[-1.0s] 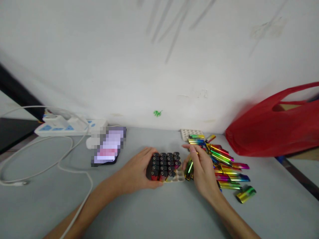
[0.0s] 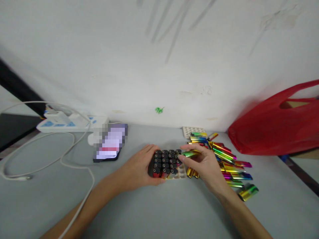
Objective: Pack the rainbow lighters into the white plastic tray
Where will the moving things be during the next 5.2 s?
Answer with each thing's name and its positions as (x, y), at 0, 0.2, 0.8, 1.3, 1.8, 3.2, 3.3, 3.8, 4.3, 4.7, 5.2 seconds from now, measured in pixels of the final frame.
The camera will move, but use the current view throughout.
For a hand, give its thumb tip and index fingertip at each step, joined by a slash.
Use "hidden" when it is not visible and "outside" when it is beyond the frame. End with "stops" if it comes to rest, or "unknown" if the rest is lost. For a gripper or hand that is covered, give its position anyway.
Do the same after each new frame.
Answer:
right hand: (178, 157)/(180, 149) (177, 160)/(180, 151) (179, 153)/(180, 155) (182, 150)/(184, 159) (180, 152)/(182, 162) (181, 152)/(182, 163) (182, 151)/(183, 164) (184, 149)/(190, 168) (186, 148)/(187, 161) (183, 150)/(184, 160) (185, 150)/(183, 160)

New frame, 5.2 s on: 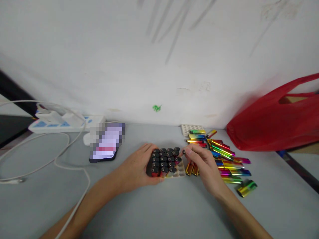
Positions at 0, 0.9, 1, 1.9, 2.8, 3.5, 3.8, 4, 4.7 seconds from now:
right hand: (184, 148)/(182, 158) (185, 148)/(183, 160) (184, 148)/(184, 161) (182, 148)/(186, 163) (182, 149)/(186, 164) (182, 149)/(186, 166) (182, 150)/(184, 165) (182, 150)/(183, 165) (183, 150)/(185, 168)

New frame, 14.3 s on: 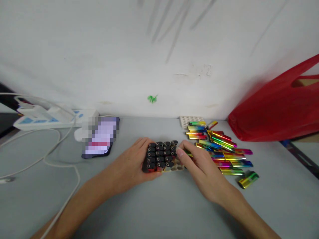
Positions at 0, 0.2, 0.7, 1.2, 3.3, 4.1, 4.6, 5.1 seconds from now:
green-gold rainbow lighter: (186, 153) (186, 153) (186, 153) (186, 153) (194, 151) (188, 152) (184, 153) (176, 161)
right hand: (176, 150)/(181, 163) (176, 150)/(181, 163) (176, 149)/(181, 163) (176, 150)/(182, 164) (191, 138)/(198, 162) unknown

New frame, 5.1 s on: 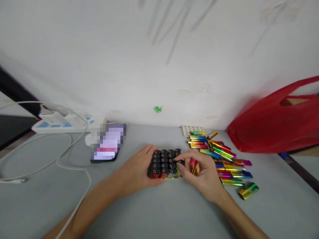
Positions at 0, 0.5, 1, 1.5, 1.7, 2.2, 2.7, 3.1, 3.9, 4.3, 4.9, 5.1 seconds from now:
red-gold rainbow lighter: hidden hidden (190, 169) (189, 169) (189, 171) (189, 168) (189, 152) (194, 156) (200, 155) (200, 154) (185, 164) (180, 173)
right hand: (177, 163)/(175, 161) (180, 170)/(174, 167) (191, 155)/(191, 152) (187, 174)/(192, 161) (186, 178)/(190, 163) (191, 182)/(190, 161) (185, 155)/(185, 152) (192, 145)/(191, 164) (199, 144)/(202, 164) (198, 142)/(198, 162) (185, 162)/(184, 161) (182, 166)/(182, 168)

